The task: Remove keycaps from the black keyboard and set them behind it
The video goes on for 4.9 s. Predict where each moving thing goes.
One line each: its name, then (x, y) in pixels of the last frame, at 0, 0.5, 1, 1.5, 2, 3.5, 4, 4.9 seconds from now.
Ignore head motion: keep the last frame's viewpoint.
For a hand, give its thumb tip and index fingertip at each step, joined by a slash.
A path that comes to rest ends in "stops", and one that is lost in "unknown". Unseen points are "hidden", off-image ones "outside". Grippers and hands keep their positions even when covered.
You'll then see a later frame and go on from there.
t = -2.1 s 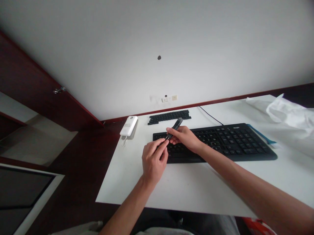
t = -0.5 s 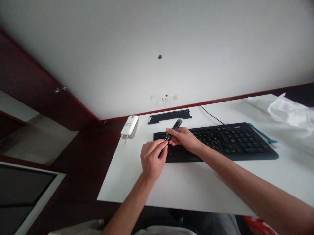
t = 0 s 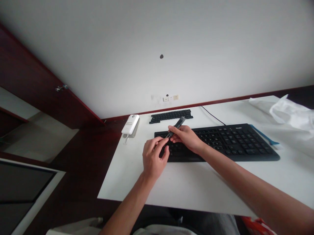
black keycap puller tool: (176, 127) (186, 118) (185, 127) (183, 129) (182, 130) (183, 134) (186, 125) (191, 121)
left hand: (165, 146)/(168, 139) (181, 161)/(175, 146) (182, 164)/(176, 148) (182, 164)/(176, 148) (182, 164)/(176, 151) (180, 163)/(178, 150) (178, 158)/(176, 147) (175, 149)/(174, 145)
right hand: (168, 126)/(170, 134) (179, 118)/(178, 123) (177, 130)/(177, 133) (175, 133)/(176, 135) (174, 134)/(174, 138) (178, 143)/(175, 146) (178, 129)/(177, 135) (183, 122)/(181, 128)

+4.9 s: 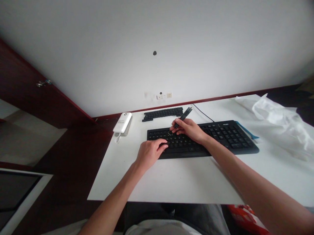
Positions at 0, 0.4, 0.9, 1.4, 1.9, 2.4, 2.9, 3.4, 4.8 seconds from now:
black keycap puller tool: (182, 118) (183, 117) (183, 117) (183, 117) (182, 117) (183, 117) (183, 117) (183, 117) (177, 124)
black keycap: (166, 144) (153, 125) (154, 123) (154, 119) (153, 119) (153, 119) (153, 118) hidden (154, 119)
left hand: (167, 146)/(167, 142) (152, 125)/(152, 124) (154, 125)/(154, 121) (155, 121)/(155, 120) (155, 121)/(155, 118) (154, 120)/(154, 119) (154, 120)/(154, 116) (161, 122)/(159, 122) (179, 158)/(174, 146)
right hand: (175, 119)/(173, 126) (176, 117)/(173, 125) (176, 117)/(173, 125) (176, 117)/(174, 125) (176, 117)/(174, 125) (176, 117)/(173, 125) (176, 118)/(173, 125) (176, 118)/(173, 125) (169, 130)/(170, 135)

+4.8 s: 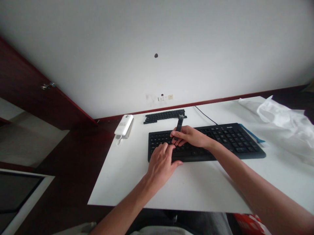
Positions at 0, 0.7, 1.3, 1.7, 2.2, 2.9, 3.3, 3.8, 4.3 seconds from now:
black keycap puller tool: (179, 127) (175, 133) (182, 134) (184, 128) (190, 119) stops
black keycap: hidden hidden hidden hidden (173, 149) (160, 126) (161, 125) (159, 121) (158, 120)
left hand: (181, 162)/(176, 149) (179, 167)/(177, 150) (178, 167)/(176, 150) (179, 165)/(177, 149) (174, 151)/(175, 147) (160, 127)/(160, 125) (160, 127)/(160, 124) (159, 123)/(161, 121) (158, 122)/(159, 120)
right hand: (171, 133)/(172, 138) (170, 141)/(171, 145) (177, 144)/(174, 147) (178, 136)/(175, 140) (184, 123)/(180, 126) stops

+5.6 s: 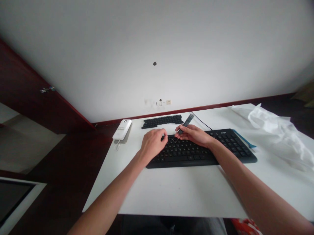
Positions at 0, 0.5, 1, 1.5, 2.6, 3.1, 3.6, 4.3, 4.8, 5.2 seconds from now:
black keycap puller tool: (185, 124) (182, 129) (181, 130) (178, 133) (179, 139) (184, 137) (185, 126) (186, 124) stops
black keycap: hidden hidden hidden hidden hidden hidden (172, 152) (174, 152) (158, 131) (158, 131)
left hand: (166, 136)/(167, 137) (182, 169)/(177, 152) (182, 167)/(177, 153) (182, 168)/(176, 154) (179, 170)/(177, 154) (179, 171)/(177, 154) (174, 156)/(175, 149) (175, 155)/(175, 152) (158, 132)/(158, 131) (159, 132)/(158, 130)
right hand: (180, 126)/(177, 131) (175, 134)/(174, 139) (174, 137)/(174, 141) (171, 139)/(174, 144) (175, 149)/(175, 152) (180, 148)/(176, 150) (178, 129)/(177, 132) (178, 127)/(178, 130) stops

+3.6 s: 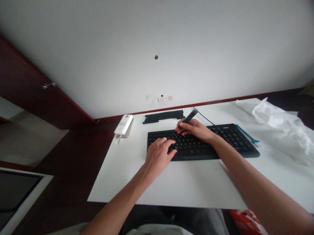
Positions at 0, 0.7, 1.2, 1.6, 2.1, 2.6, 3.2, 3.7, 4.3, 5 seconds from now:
black keycap puller tool: (187, 120) (188, 119) (189, 118) (188, 118) (189, 117) (188, 117) (188, 117) (188, 117) (192, 122) (192, 131)
black keycap: (173, 146) (175, 146) (159, 126) (159, 125) (160, 121) (160, 120) (159, 119) (158, 119) hidden hidden
left hand: (175, 150)/(176, 143) (176, 149)/(176, 146) (159, 126)/(159, 126) (160, 127)/(160, 125) (161, 122)/(161, 121) (160, 122)/(161, 121) (160, 122)/(160, 117) (181, 143)/(175, 136) (186, 165)/(178, 148) (185, 163)/(179, 149)
right hand: (179, 124)/(178, 127) (180, 122)/(179, 125) (181, 120)/(179, 123) (181, 120)/(179, 123) (180, 120)/(179, 123) (180, 120)/(179, 123) (180, 120)/(179, 124) (181, 120)/(179, 123) (183, 126)/(181, 128) (183, 135)/(182, 138)

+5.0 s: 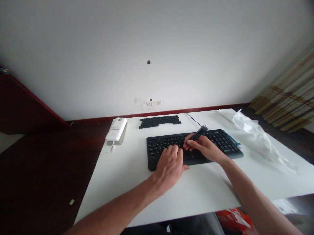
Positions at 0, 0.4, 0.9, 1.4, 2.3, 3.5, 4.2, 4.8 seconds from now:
black keycap puller tool: (196, 136) (194, 140) (192, 141) (199, 140) (202, 130) stops
black keycap: hidden hidden hidden hidden (181, 152) (161, 126) stops
left hand: (188, 169)/(182, 155) (186, 168)/(183, 163) (186, 166)/(184, 157) (186, 167)/(184, 154) (183, 155)/(182, 152) (162, 128)/(162, 128) (161, 128)/(160, 127) (159, 127)/(160, 124)
right hand: (188, 141)/(185, 143) (187, 146)/(184, 149) (186, 149)/(184, 152) (192, 148)/(185, 149) (194, 131)/(190, 134) stops

